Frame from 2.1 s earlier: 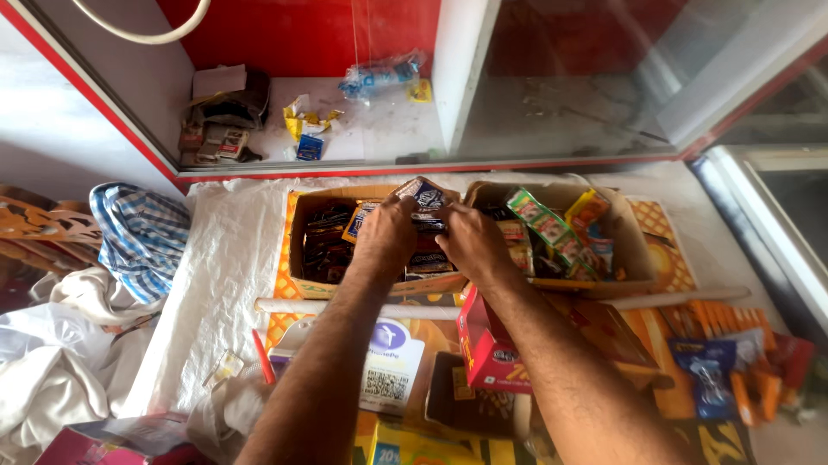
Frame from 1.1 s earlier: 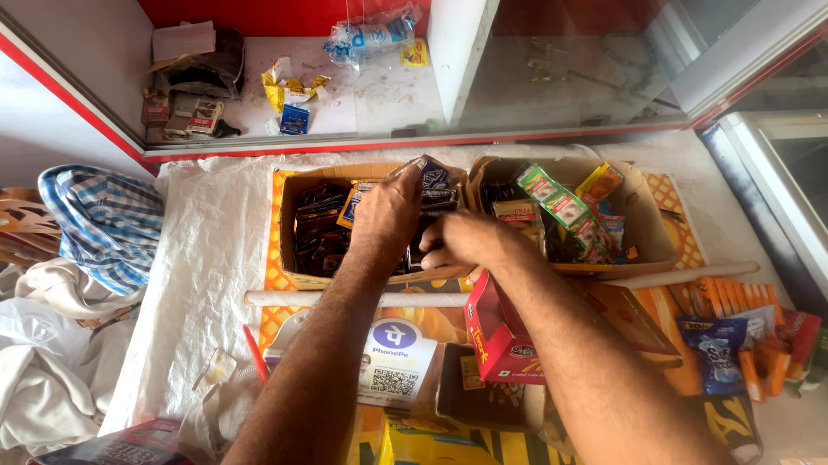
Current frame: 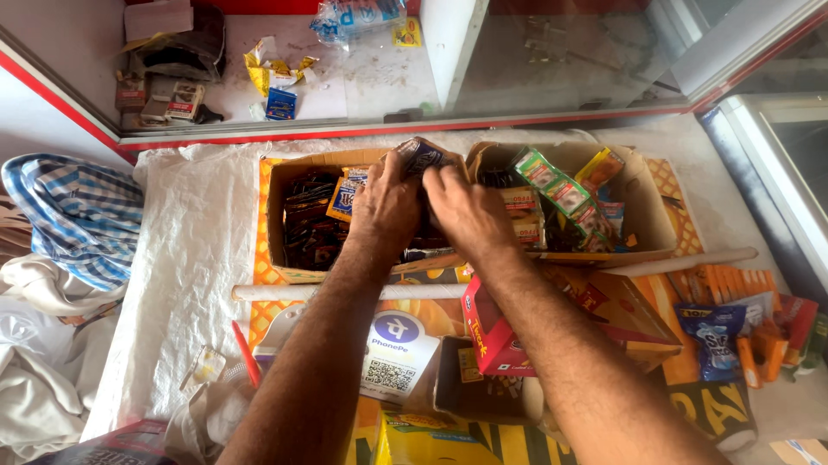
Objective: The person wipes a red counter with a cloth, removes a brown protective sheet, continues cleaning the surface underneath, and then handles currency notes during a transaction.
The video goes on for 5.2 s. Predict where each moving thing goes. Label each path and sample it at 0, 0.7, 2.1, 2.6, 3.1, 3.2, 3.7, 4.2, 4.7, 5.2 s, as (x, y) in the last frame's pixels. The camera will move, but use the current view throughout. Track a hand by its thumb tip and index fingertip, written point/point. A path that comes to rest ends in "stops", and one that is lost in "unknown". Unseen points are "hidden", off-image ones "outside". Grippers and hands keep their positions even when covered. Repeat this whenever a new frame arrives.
orange and blue sachets: (348, 195) (348, 195) (314, 206) (33, 346) outside outside hidden hidden hidden hidden
left hand: (407, 198)/(408, 190) (410, 190)/(404, 188) (270, 195)/(271, 184) outside outside outside outside unknown
right hand: (442, 208)/(438, 184) (431, 231)/(423, 233) (325, 205)/(327, 180) (18, 375)/(38, 304) outside outside outside unknown

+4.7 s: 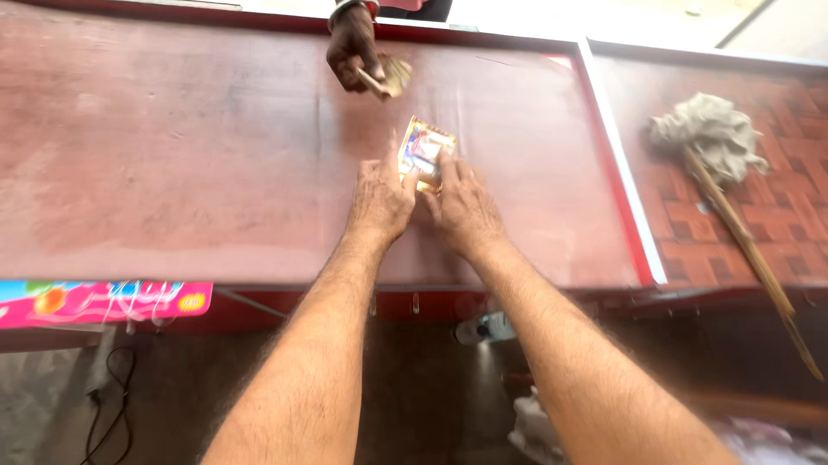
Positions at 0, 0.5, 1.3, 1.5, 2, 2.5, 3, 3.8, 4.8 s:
orange and blue sachets: (426, 152) (422, 136) (428, 120) (428, 120) hidden hidden hidden hidden hidden
folded brown banknotes: (387, 79) (387, 79) (424, 197) (452, 238) (567, 359) outside outside outside outside
left hand: (417, 172)/(391, 135) (406, 175)/(392, 159) (401, 166)/(403, 172) (430, 190)/(432, 199) (469, 244)/(467, 243) (554, 269)/(550, 264) (654, 304)/(645, 296) outside outside
right hand: (427, 194)/(449, 148) (406, 168)/(444, 112) (446, 195)/(442, 188) (458, 212)/(468, 198) (515, 262)/(522, 252) (615, 304)/(600, 305) (728, 342)/(708, 335) outside outside

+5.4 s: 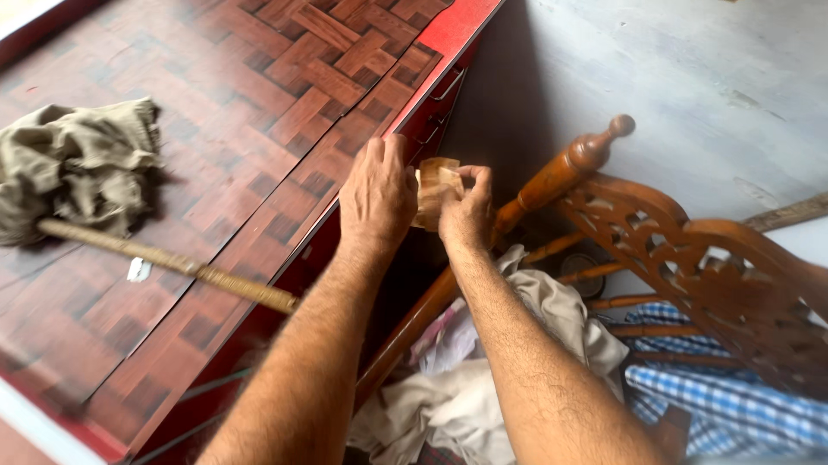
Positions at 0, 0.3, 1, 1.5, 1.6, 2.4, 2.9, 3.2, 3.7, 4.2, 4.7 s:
folded brown banknotes: (437, 191) (422, 176) hidden hidden hidden hidden hidden hidden hidden hidden hidden
red drawer with metal handle: (428, 134) hidden hidden hidden hidden (452, 163) (459, 155) stops
left hand: (408, 174)/(403, 154) (413, 145)/(415, 125) (410, 147)/(424, 119) (420, 147)/(421, 127) (417, 151)/(421, 128) (408, 145)/(409, 128) (408, 145)/(413, 124) (423, 124)/(439, 94) (377, 118)/(376, 96) (129, 269)/(96, 237) outside
right hand: (446, 188)/(461, 172) (440, 173)/(447, 154) (405, 158)/(420, 159) (397, 142)/(416, 136) (395, 160)/(412, 152) (440, 177)/(447, 178) (410, 142)/(423, 133) (421, 95)/(434, 87) (388, 106)/(379, 85) (100, 254)/(102, 235) outside

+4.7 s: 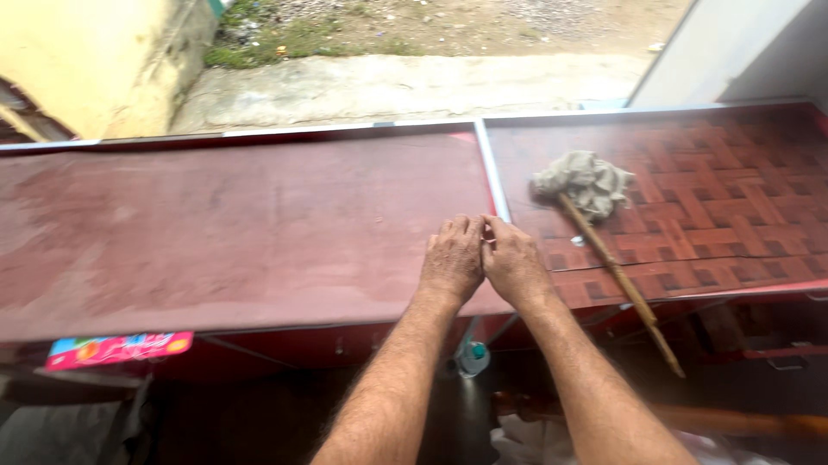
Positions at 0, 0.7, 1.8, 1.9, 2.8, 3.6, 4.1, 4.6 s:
small grey wiping cloth: hidden outside outside outside (12, 196) outside (40, 159) (147, 147)
left hand: (481, 246)/(482, 225) (213, 288)/(211, 267) outside outside outside (25, 252)/(16, 239) (30, 247)/(27, 236) (32, 244)/(21, 232)
right hand: (485, 237)/(485, 216) (221, 287)/(217, 257) outside outside (82, 220)/(72, 196) (66, 216)/(55, 198) (92, 186)/(88, 170) (190, 158)/(205, 154)

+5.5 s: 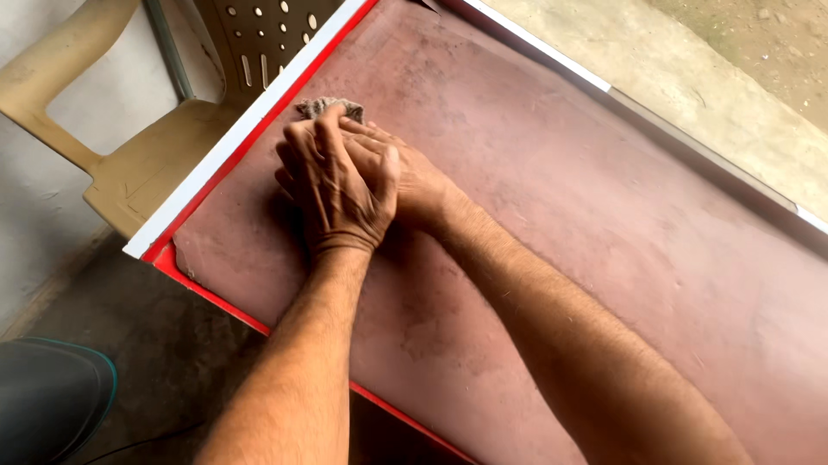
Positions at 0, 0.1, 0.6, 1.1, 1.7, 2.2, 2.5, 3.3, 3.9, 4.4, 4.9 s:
small grey wiping cloth: (330, 112) (373, 103) (285, 138) (236, 206) (276, 200) (420, 181) (443, 209) (606, 307) (662, 361) (658, 334) outside
left hand: (389, 143)/(333, 110) (353, 132)/(295, 106) (261, 196)/(217, 179) (253, 205)/(188, 175) (317, 208)/(240, 164) (344, 212)/(274, 173) (347, 208)/(272, 179) (478, 251)/(456, 202) (576, 308)/(557, 256) (586, 300)/(554, 249) (585, 306)/(560, 256)
right hand: (355, 167)/(339, 128) (390, 145)/(375, 109) (301, 196)/(274, 158) (258, 262)/(245, 211) (259, 271)/(262, 212) (369, 225)/(408, 176) (428, 251)/(446, 213) (564, 341)/(599, 304) (640, 410)/(655, 374) (643, 386)/(663, 350) (771, 396)/outside

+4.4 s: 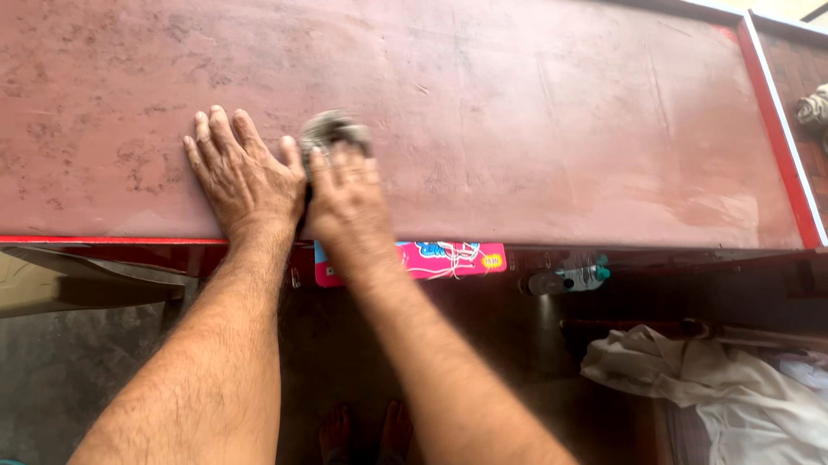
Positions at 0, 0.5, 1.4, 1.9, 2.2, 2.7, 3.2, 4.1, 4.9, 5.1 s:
small grey wiping cloth: (334, 137) (503, 130) (333, 138) (592, 212) (563, 232) (529, 219) (368, 208) (340, 220) (495, 243) (521, 234)
brown protective sheet: (401, 110) (401, 110) (401, 110) (401, 110) (401, 110) (401, 110) (389, 120) (387, 106) (456, 105) (487, 103)
left hand: (287, 146)/(235, 118) (286, 151)/(237, 120) (282, 150)/(247, 122) (317, 171)/(299, 149) (399, 241)/(364, 193) (376, 245)/(331, 215) (228, 238)/(170, 235) (195, 249)/(190, 269) (233, 100)/(174, 84) (262, 64)/(195, 24)
right hand: (353, 186)/(351, 148) (460, 139)/(487, 109) (339, 184)/(332, 147) (568, 229)/(585, 215) (532, 244)/(588, 212) (510, 229)/(555, 207) (376, 223)/(368, 184) (328, 255)/(340, 232) (510, 206)/(510, 229) (552, 207)/(537, 216)

